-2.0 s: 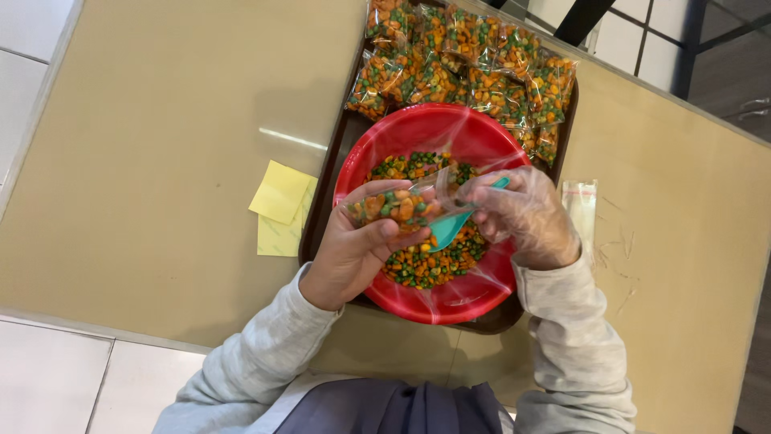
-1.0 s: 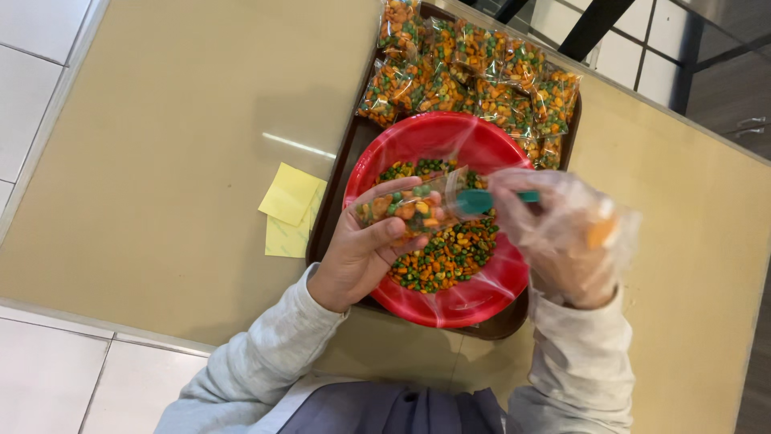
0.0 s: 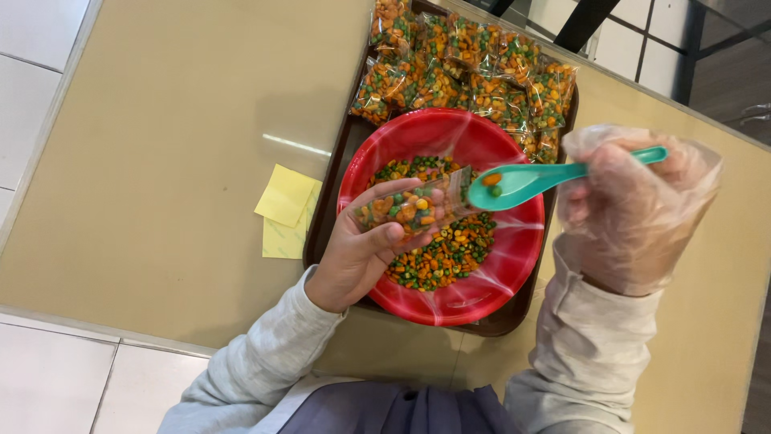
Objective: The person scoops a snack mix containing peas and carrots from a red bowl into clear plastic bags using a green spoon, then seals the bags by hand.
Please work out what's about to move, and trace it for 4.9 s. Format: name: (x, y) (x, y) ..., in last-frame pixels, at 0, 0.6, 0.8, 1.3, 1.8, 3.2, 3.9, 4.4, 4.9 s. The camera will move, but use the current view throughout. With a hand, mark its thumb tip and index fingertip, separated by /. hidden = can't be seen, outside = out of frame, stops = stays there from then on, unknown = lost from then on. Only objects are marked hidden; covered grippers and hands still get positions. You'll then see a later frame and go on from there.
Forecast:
green plastic spoon: (554, 175) (492, 206) (460, 191) stops
clear bag filled with snack mix: (410, 206) (396, 208) (413, 228) (444, 249) (442, 241) (441, 292) (499, 315) (465, 265) (455, 265)
thin adhesive backing strip: hidden hidden hidden hidden hidden hidden (548, 298) (597, 277) hidden
left hand: (401, 230)/(415, 183) (388, 223)/(404, 181) (399, 242)/(428, 200) (425, 236)/(441, 191) (451, 262)/(459, 216) (448, 268)/(458, 249) (482, 308)/(512, 294) (451, 247)/(471, 221) (440, 244)/(462, 229)
right hand: (598, 134)/(586, 153) (511, 189)/(496, 187) (489, 255)/(489, 162) (449, 269)/(454, 245) (461, 238)/(471, 211) (466, 240)/(462, 237) (609, 281)/(600, 283) (601, 291)/(603, 288) (565, 252)/(566, 242)

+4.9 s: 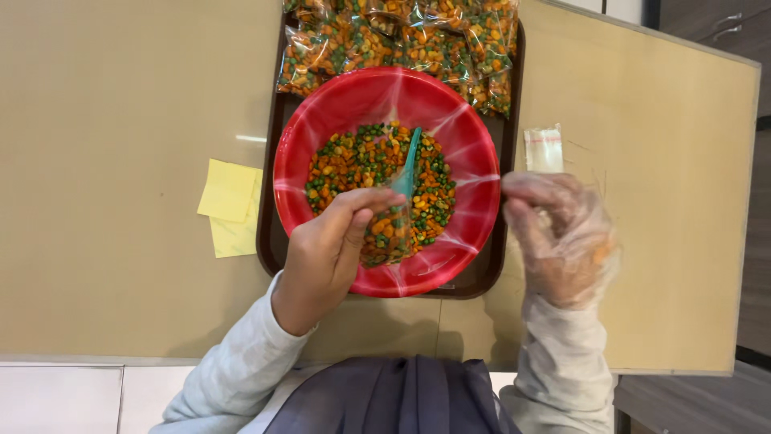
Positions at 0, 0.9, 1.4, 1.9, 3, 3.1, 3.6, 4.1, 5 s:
clear bag filled with snack mix: (385, 234) (304, 245) (307, 248) (298, 246) (302, 248) (302, 248) (304, 248) (313, 210) (387, 142)
left hand: (363, 214)/(388, 195) (280, 216)/(281, 202) (274, 216)/(276, 208) (261, 211)/(260, 202) (251, 223)/(262, 228) (251, 225)/(263, 228) (249, 229)/(268, 236) (281, 217)/(276, 200) (366, 237)/(276, 135)
right hand: (509, 200)/(509, 190) (302, 213)/(313, 198) (298, 212)/(305, 195) (296, 211)/(297, 191) (300, 209)/(302, 212) (301, 206)/(304, 214) (314, 224)/(305, 211) (359, 226)/(309, 171) (383, 149)/(377, 109)

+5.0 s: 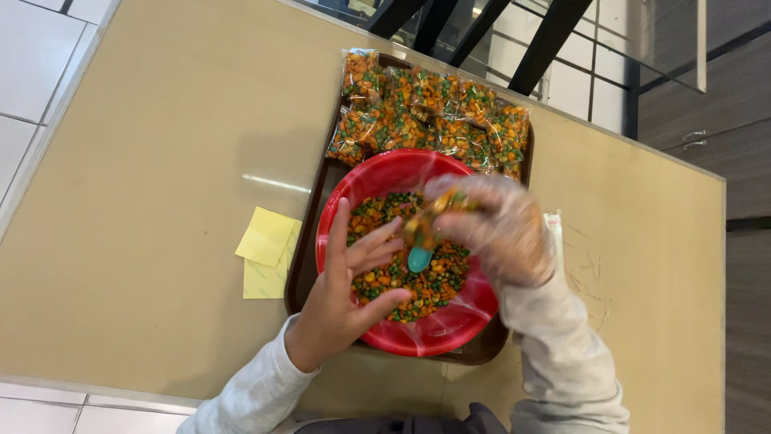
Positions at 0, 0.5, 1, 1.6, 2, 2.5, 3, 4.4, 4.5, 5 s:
clear bag filled with snack mix: (436, 217) (438, 121) (460, 137) stops
pack of empty clear plastic bags: (554, 241) (554, 241) (554, 241) (552, 253) (492, 283) (439, 271) (472, 297) (492, 317) stops
left hand: (408, 294)/(344, 200) (362, 260)/(345, 212) (370, 238)/(379, 220) (364, 239)/(376, 232) (463, 300)/(468, 274) (430, 252)/(433, 264) (464, 282)/(470, 293) (475, 313)/(469, 315) (474, 318)/(473, 306) (483, 328)/(488, 294)
right hand: (435, 223)/(431, 190) (426, 118)/(428, 91) (573, 231)/(577, 228) (560, 255)/(572, 271) (519, 283)/(523, 288) (475, 337)/(487, 318) (523, 348)/(536, 339) (557, 339)/(532, 322) (521, 323)/(527, 306) (502, 305)/(519, 307)

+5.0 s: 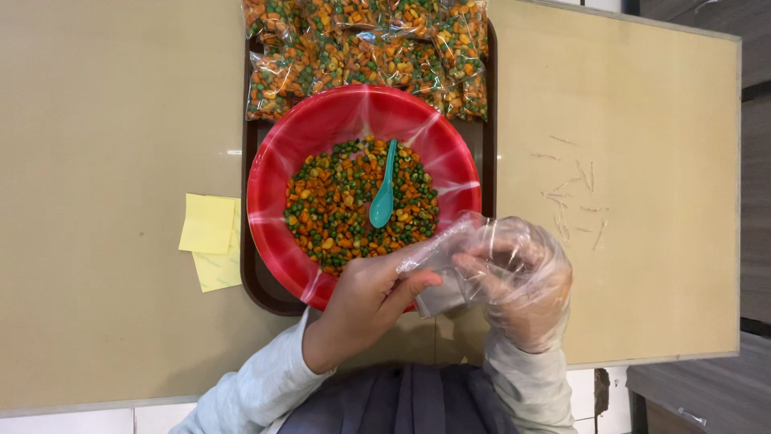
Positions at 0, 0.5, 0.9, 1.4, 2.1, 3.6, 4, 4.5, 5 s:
pack of empty clear plastic bags: (443, 268) (443, 270) (426, 245) (487, 253) (514, 170) stops
small clear plastic bag: hidden hidden (612, 260) (615, 227) (618, 191) (490, 234) (491, 232) (484, 233) (432, 220)
left hand: (435, 282)/(440, 242) (434, 277)/(408, 292) (413, 256)/(404, 256) (451, 294)/(459, 256) (399, 255)/(424, 244) (409, 259)/(435, 255) (412, 261)/(437, 255) (468, 290)/(463, 227) (416, 230)/(413, 229)
right hand: (453, 254)/(473, 252) (478, 250)/(494, 242) (594, 251)/(615, 267) (495, 253)/(504, 267) (597, 190)/(588, 199) (496, 199)/(514, 204) (509, 212)/(511, 206) (495, 225)/(509, 216) (402, 231)/(448, 183)

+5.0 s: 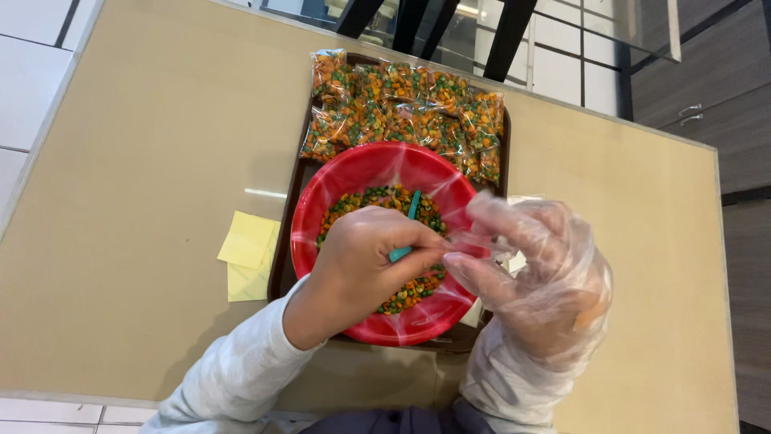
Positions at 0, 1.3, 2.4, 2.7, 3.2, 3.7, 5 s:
green plastic spoon: (408, 224) (408, 224) (408, 224) (408, 224) (408, 224) (408, 224) (393, 231)
small clear plastic bag: (464, 245) (435, 248) (381, 206) (378, 203) (402, 210) (338, 217) (299, 223)
left hand: (449, 253)/(446, 252) (432, 247)/(418, 253) (375, 194)/(455, 171) (395, 210)/(467, 178) (373, 209)/(343, 138) (323, 189)/(310, 175) (270, 199)/(263, 192)
right hand: (440, 250)/(481, 215) (444, 254)/(444, 245) (410, 337)/(396, 328) (412, 341)/(394, 326) (436, 236)/(427, 214) (392, 258)/(385, 231) (392, 239)/(410, 239)

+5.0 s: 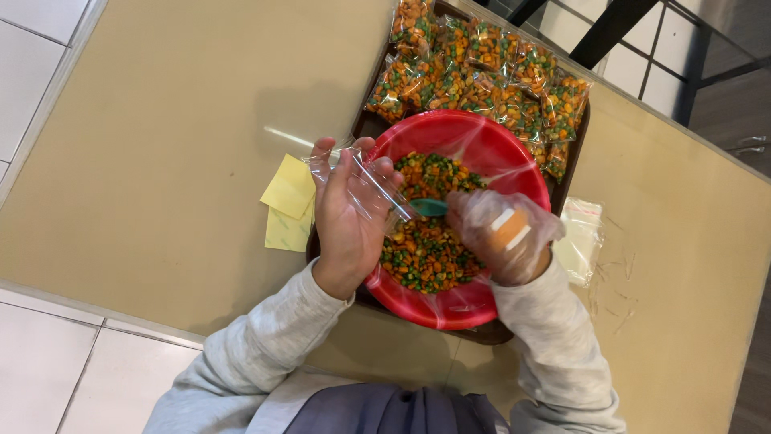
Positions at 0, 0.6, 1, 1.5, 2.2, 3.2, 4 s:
green plastic spoon: (443, 209) (427, 228) (468, 231) (498, 231) (512, 234) hidden (544, 238)
small clear plastic bag: (365, 184) (364, 190) (370, 190) (415, 213) (436, 221) (432, 200) (466, 218)
left hand: (342, 152)/(332, 141) (346, 155)/(335, 142) (352, 158)/(340, 147) (414, 193)/(393, 175) (431, 203)/(407, 171) (416, 180)/(415, 150) (451, 215)/(453, 185)
right hand: (446, 219)/(465, 223) (432, 219)/(428, 213) (464, 215)/(468, 217) (499, 222)/(508, 216) (513, 224)/(513, 234) (524, 209)/(476, 209) (564, 211)/(541, 225)

